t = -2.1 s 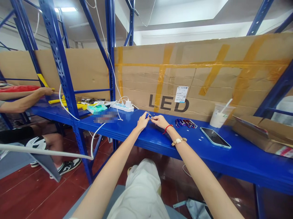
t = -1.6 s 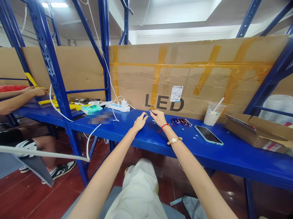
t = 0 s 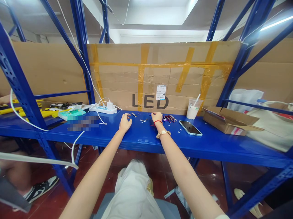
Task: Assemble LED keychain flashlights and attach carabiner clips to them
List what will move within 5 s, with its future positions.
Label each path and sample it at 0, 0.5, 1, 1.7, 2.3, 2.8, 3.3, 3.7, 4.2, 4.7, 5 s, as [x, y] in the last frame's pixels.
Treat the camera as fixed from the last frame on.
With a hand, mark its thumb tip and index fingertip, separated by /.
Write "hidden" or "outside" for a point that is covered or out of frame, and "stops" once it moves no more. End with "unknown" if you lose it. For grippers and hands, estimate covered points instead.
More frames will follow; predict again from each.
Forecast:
blue flashlight body: [129, 117] [129, 118] [130, 117] [135, 118] stops
left hand: [130, 119]/[131, 116] [130, 119]/[131, 117] [130, 118]/[132, 116] [137, 118]/[138, 119] [134, 115]/[134, 116] [132, 116]/[133, 119] [134, 117]/[135, 115] [133, 118]/[135, 117] [135, 116]/[134, 114] [137, 119]/[135, 118] [136, 120]/[134, 118]
right hand: [151, 113]/[152, 112] [153, 115]/[154, 114] [150, 110]/[150, 109] [136, 120]/[135, 118] [135, 118]/[133, 115] [134, 121]/[133, 120] [134, 120]/[136, 123] [135, 121]/[136, 124] [135, 116]/[134, 117] stops

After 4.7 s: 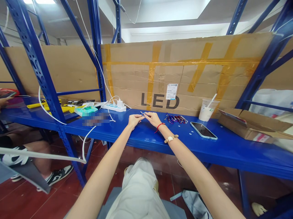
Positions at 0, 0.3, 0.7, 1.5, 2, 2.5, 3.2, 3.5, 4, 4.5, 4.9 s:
blue flashlight body: [142, 115] [142, 116] [139, 115] hidden hidden hidden [160, 113] [161, 115] [164, 118] stops
left hand: [147, 117]/[144, 116] [145, 118]/[143, 117] [143, 116]/[143, 114] [160, 114]/[156, 105] [163, 111]/[165, 112] [165, 111]/[167, 113] [164, 113]/[161, 114] [162, 113]/[163, 120] [167, 118]/[167, 121] stops
right hand: [144, 115]/[142, 114] [143, 115]/[143, 116] [147, 114]/[148, 118] [168, 113]/[167, 114] [177, 109]/[175, 110] [180, 109]/[178, 110] [167, 117]/[165, 117] [167, 119]/[166, 120] [171, 114]/[168, 113] [170, 116]/[167, 116] [169, 117]/[166, 118]

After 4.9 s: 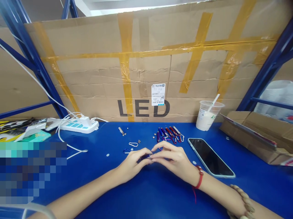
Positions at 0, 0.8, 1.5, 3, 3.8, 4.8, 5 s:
blue flashlight body: [147, 156] [140, 148] [146, 154] [143, 153] [144, 153] [144, 162] [145, 157]
button cell battery: [155, 134] [155, 134] [155, 134] hidden [156, 140] [148, 158] hidden
left hand: [152, 159]/[153, 159] [147, 149]/[145, 148] [152, 156]/[152, 158] [148, 153]/[145, 156] [149, 154]/[147, 156] [153, 164]/[153, 164] [150, 157]/[151, 158]
right hand: [155, 158]/[150, 158] [151, 145]/[152, 136] [155, 156]/[157, 155] [154, 135]/[153, 133] [157, 142]/[154, 138] [158, 164]/[149, 160] [159, 154]/[154, 149]

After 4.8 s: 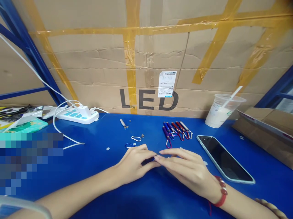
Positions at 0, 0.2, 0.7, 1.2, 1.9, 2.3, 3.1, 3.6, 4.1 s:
blue flashlight body: [149, 160] [150, 154] [150, 151] [158, 163] [159, 165] [160, 171] [156, 160] [148, 147] [150, 151]
silver flashlight end cap: [168, 159] [168, 159] [165, 159] [161, 158] [165, 166] [165, 171] [161, 160] [161, 157] [161, 156]
left hand: [159, 163]/[159, 163] [156, 155]/[156, 155] [156, 151]/[157, 151] [161, 167]/[159, 167] [161, 166]/[161, 170] [161, 172]/[157, 174] [159, 162]/[155, 163] [154, 149]/[152, 149] [156, 156]/[152, 153]
right hand: [167, 165]/[156, 160] [169, 153]/[163, 147] [166, 157]/[167, 159] [164, 156]/[165, 158] [164, 167]/[167, 167] [166, 171]/[170, 179] [162, 159]/[168, 170] [161, 154]/[160, 152] [158, 159]/[161, 156]

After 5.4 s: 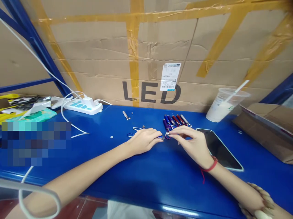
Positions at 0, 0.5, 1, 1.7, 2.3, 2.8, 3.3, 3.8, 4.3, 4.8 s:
blue flashlight body: [160, 137] [162, 140] [164, 147] [164, 143] [162, 138] [162, 145] [162, 144] [160, 142] [162, 144] [160, 136]
silver flashlight end cap: [167, 134] [166, 140] [167, 148] [166, 144] [166, 139] [166, 146] [165, 144] [164, 141] [165, 145] [164, 136]
left hand: [163, 139]/[160, 139] [164, 142]/[161, 142] [164, 148]/[160, 148] [164, 144]/[163, 141] [164, 140]/[166, 138] [163, 148]/[165, 147] [163, 146]/[164, 145] [163, 144]/[163, 143] [164, 147]/[165, 144] [162, 138]/[165, 136]
right hand: [171, 134]/[169, 135] [166, 141]/[167, 141] [167, 147]/[170, 155] [164, 142]/[170, 155] [169, 140]/[168, 139] [167, 144]/[168, 147] [166, 143]/[167, 147] [165, 140]/[167, 143] [164, 144]/[168, 149] [166, 141]/[166, 136]

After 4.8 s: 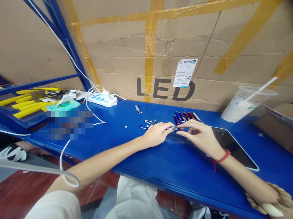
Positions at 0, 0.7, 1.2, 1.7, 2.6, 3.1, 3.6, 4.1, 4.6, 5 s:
blue flashlight body: [171, 128] [171, 134] [171, 134] [171, 134] [172, 135] [172, 131] [172, 129] [173, 135] stops
silver flashlight end cap: [175, 128] [176, 135] [177, 135] [176, 134] [177, 135] [177, 130] [178, 129] [179, 135] [177, 137] [176, 137]
left hand: [173, 130]/[176, 129] [175, 136]/[178, 133] [176, 136]/[180, 132] [177, 135]/[175, 141] [176, 136]/[177, 136] [176, 133]/[178, 132] [176, 131]/[179, 130] [179, 137]/[181, 137] [175, 139]/[177, 139] [175, 138]/[177, 139]
right hand: [178, 132]/[178, 128] [180, 135]/[178, 135] [180, 133]/[179, 135] [181, 132]/[179, 134] [177, 133]/[178, 136] [179, 130]/[178, 132] [180, 132]/[180, 130] [185, 135]/[180, 134] [179, 135]/[178, 138] [176, 134]/[178, 140]

